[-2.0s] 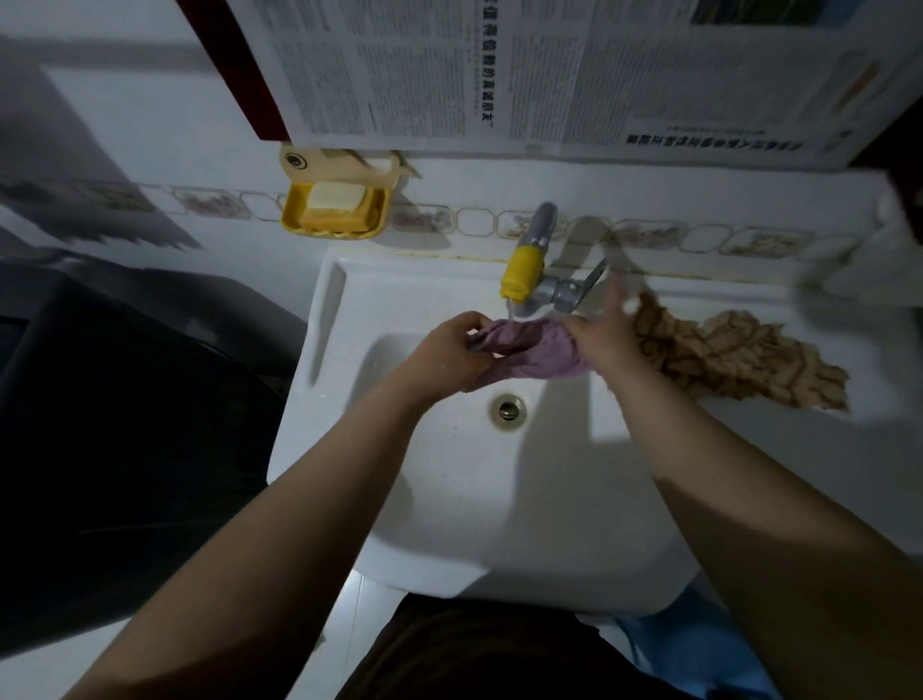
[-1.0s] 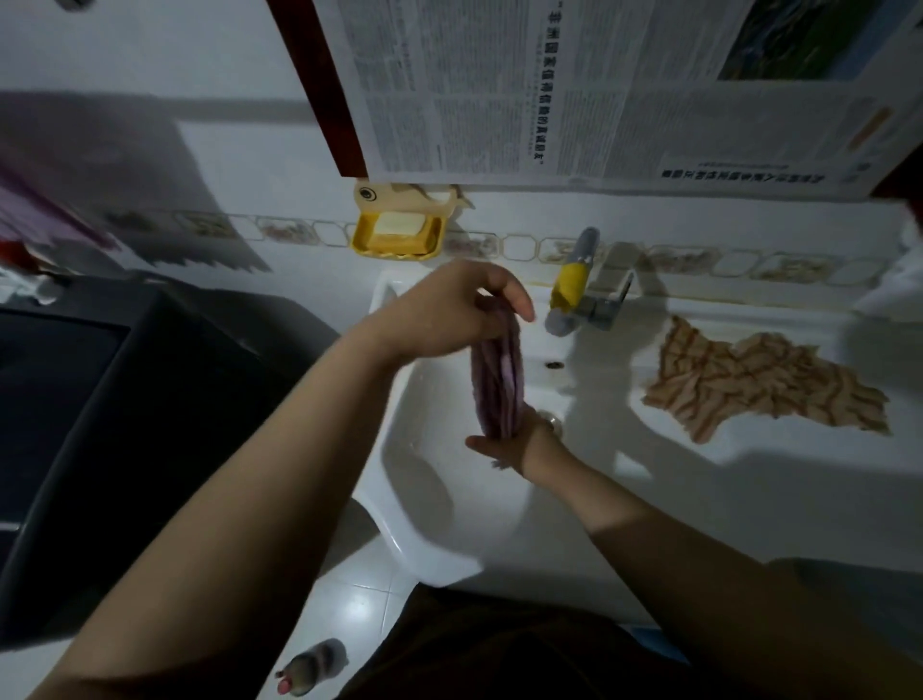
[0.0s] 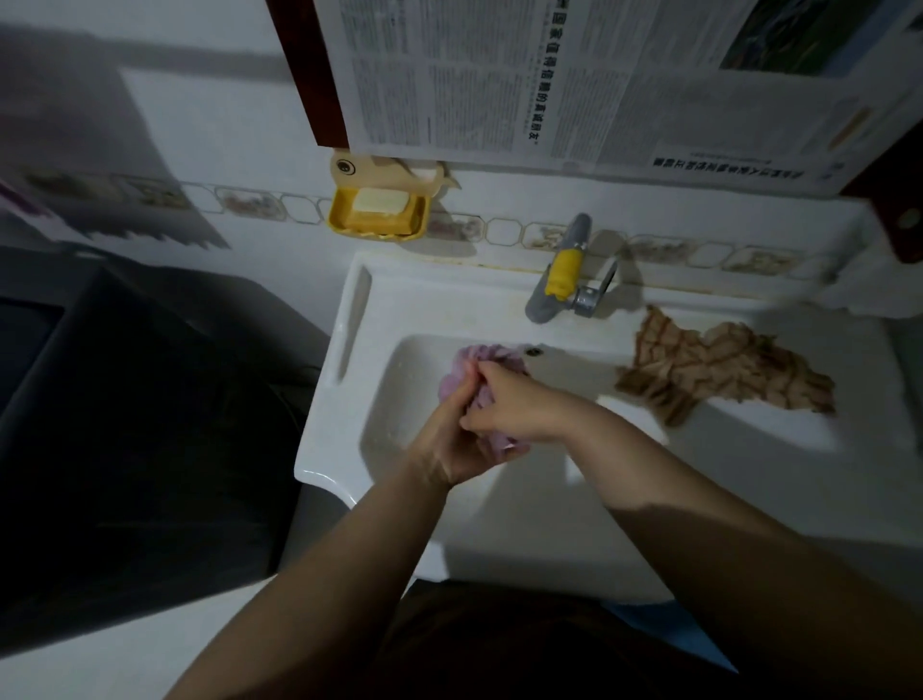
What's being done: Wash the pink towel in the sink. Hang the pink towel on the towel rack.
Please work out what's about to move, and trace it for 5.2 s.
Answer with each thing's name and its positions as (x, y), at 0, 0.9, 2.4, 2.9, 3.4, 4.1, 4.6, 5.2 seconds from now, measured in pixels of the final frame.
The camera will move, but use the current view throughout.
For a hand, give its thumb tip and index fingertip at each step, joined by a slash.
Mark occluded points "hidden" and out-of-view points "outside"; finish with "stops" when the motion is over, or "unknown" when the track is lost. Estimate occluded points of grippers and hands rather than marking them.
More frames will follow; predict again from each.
pink towel: (483, 390) (517, 406) (519, 368) (529, 374) (543, 374) (533, 396) (521, 409) (500, 399)
left hand: (474, 361)/(520, 373) (499, 377)/(523, 353) (527, 356)/(526, 338) (529, 381)/(513, 353) (548, 357)/(563, 393) (543, 416)/(532, 414) (532, 393)/(515, 376) (510, 388)/(502, 364)
right hand: (468, 423)/(464, 385) (494, 421)/(514, 415) (494, 390)/(514, 384) (513, 391)/(509, 382) (533, 361)/(531, 309) (541, 385)/(539, 376) (517, 424)/(530, 434) (483, 428)/(490, 427)

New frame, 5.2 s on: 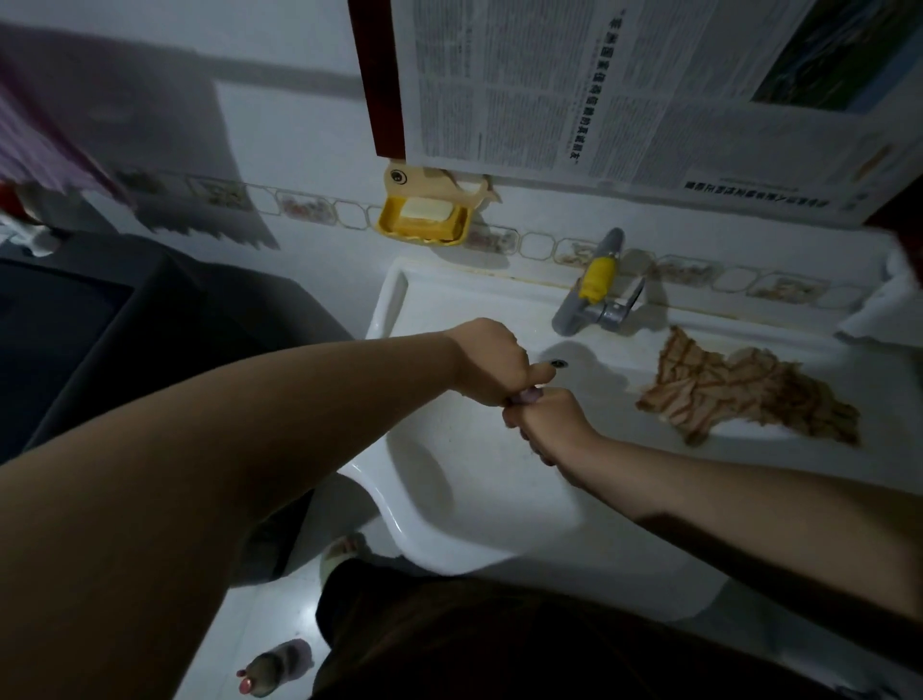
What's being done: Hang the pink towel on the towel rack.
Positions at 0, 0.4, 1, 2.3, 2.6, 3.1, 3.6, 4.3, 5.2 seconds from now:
pink towel: (528, 394) (414, 332) (196, 288) outside outside outside outside outside outside
left hand: (539, 384)/(531, 363) (405, 339)/(405, 297) (175, 230)/(214, 219) outside outside outside outside outside outside
right hand: (510, 421)/(518, 419) (407, 331)/(417, 319) (179, 140)/(166, 157) outside outside outside outside outside outside

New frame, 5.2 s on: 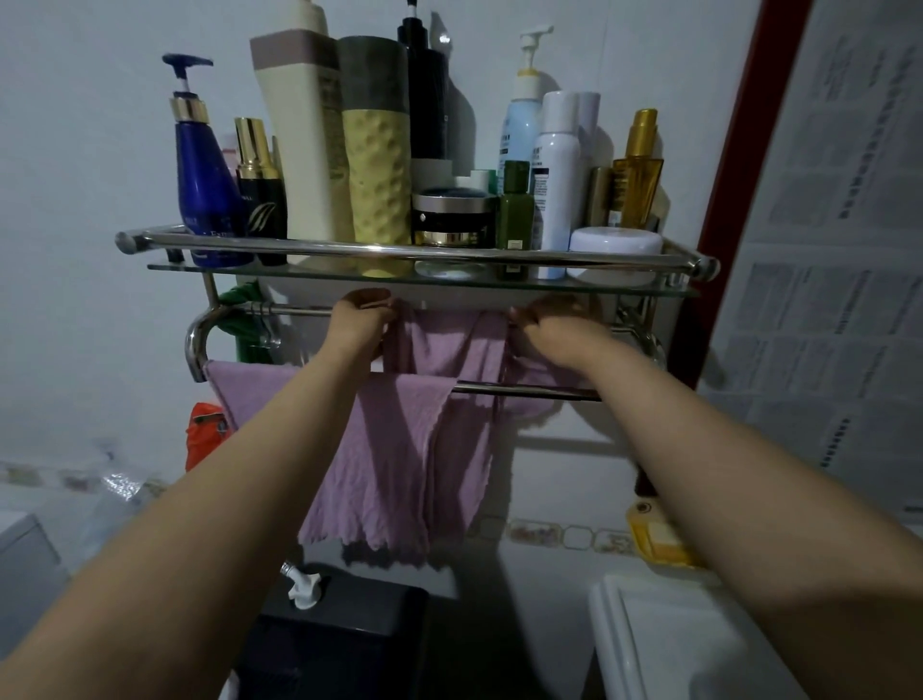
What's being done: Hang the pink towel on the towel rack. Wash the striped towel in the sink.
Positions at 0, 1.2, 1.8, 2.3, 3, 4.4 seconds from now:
pink towel: (461, 397) (463, 363) (462, 363) (464, 371) (383, 350) hidden
left hand: (395, 313)/(395, 294) (325, 290)/(320, 279) (326, 301)/(329, 290) (341, 306)/(346, 302) (292, 318)/(277, 295) outside
right hand: (510, 311)/(520, 319) (579, 294)/(577, 298) (571, 292)/(585, 298) (561, 309)/(557, 311) (448, 312)/(461, 327) outside

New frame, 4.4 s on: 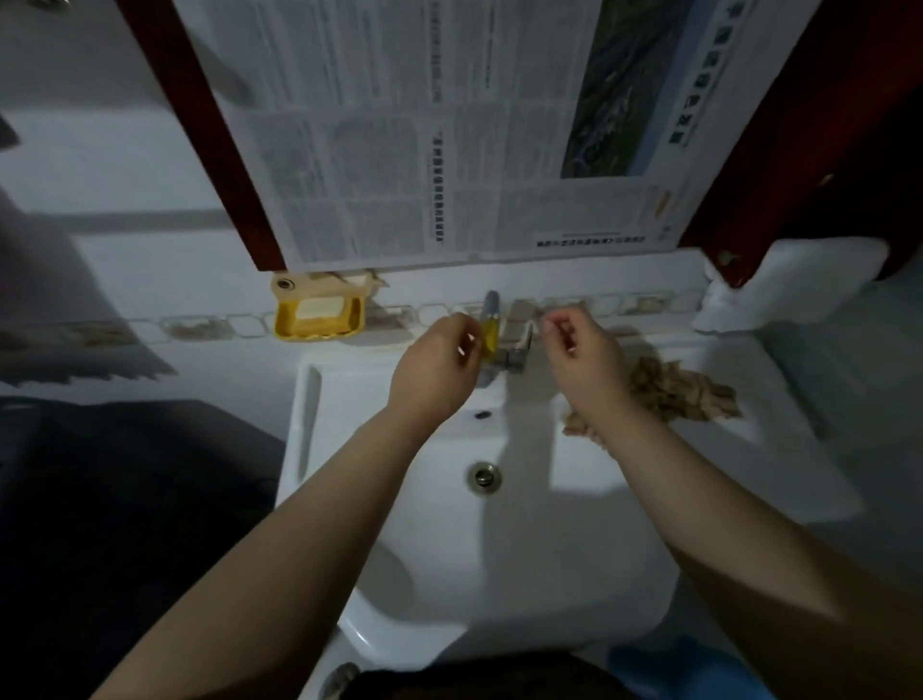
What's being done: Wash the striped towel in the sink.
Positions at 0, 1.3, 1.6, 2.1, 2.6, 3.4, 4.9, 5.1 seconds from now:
tan striped towel: (627, 395) (511, 440) (501, 413) (496, 399) (501, 396) (480, 403) (476, 411) (485, 395)
left hand: (480, 342)/(480, 339) (486, 415)/(503, 415) (457, 395)/(481, 391) (461, 379)/(485, 373) (463, 376)/(499, 372) (449, 391)/(450, 397) (455, 404)/(465, 403) (456, 394)/(449, 404)
right hand: (545, 325)/(541, 325) (526, 368)/(526, 373) (514, 322)/(527, 338) (530, 346)/(531, 347) (530, 336)/(532, 348) (485, 369)/(481, 389) (485, 374)/(479, 382) (484, 363)/(480, 374)

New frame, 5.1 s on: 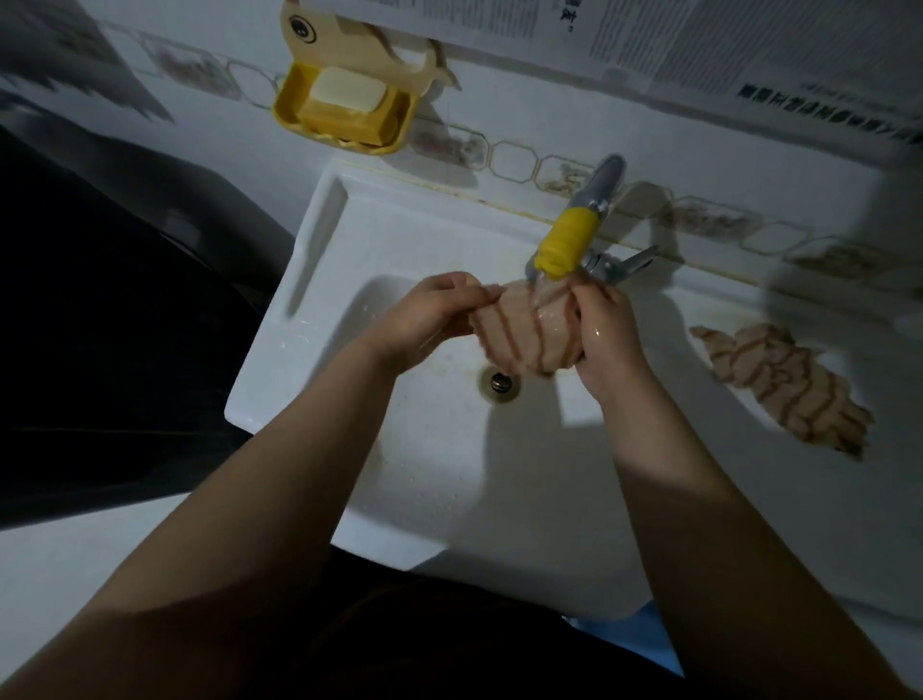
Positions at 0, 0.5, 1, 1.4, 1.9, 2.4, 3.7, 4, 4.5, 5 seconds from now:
tan striped towel: (528, 329) (499, 378) (519, 364) (489, 364) (504, 387) (503, 368) (527, 354) (521, 338) (544, 326) (551, 326)
left hand: (495, 295)/(479, 305) (493, 276)/(520, 309) (494, 289)/(517, 282) (508, 284)/(496, 327) (521, 291)/(530, 313) (520, 235)/(527, 289) (517, 268)/(556, 298) (509, 290)/(517, 301) (508, 257)/(522, 296) (525, 248)/(542, 299)
right hand: (552, 267)/(540, 277) (514, 277)/(502, 315) (545, 303)/(536, 292) (520, 293)/(518, 319) (523, 278)/(513, 310) (497, 325)/(495, 344) (552, 262)/(530, 289) (536, 293)/(524, 311) (572, 234)/(554, 254) (571, 228)/(553, 257)

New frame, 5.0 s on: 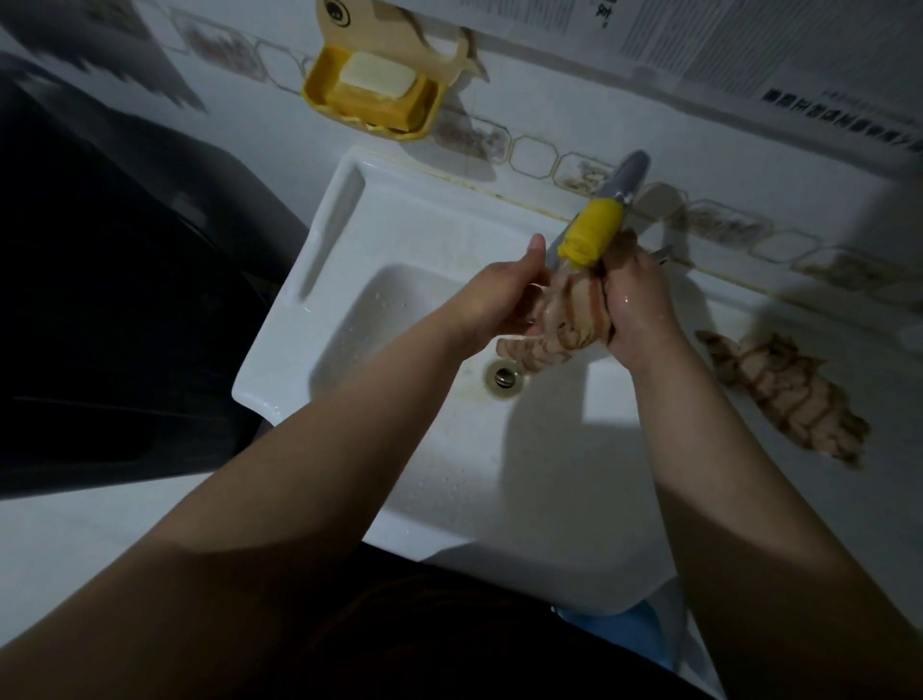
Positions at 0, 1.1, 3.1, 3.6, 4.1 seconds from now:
tan striped towel: (565, 318) (532, 307) (542, 326) (511, 375) (529, 352)
left hand: (544, 240)/(558, 292) (502, 206)/(512, 258) (506, 273)/(512, 306) (520, 292)/(542, 313) (542, 301)/(536, 355)
right hand: (591, 222)/(572, 249) (546, 262)/(539, 279) (574, 240)/(551, 264) (523, 267)/(516, 302) (566, 268)/(545, 284)

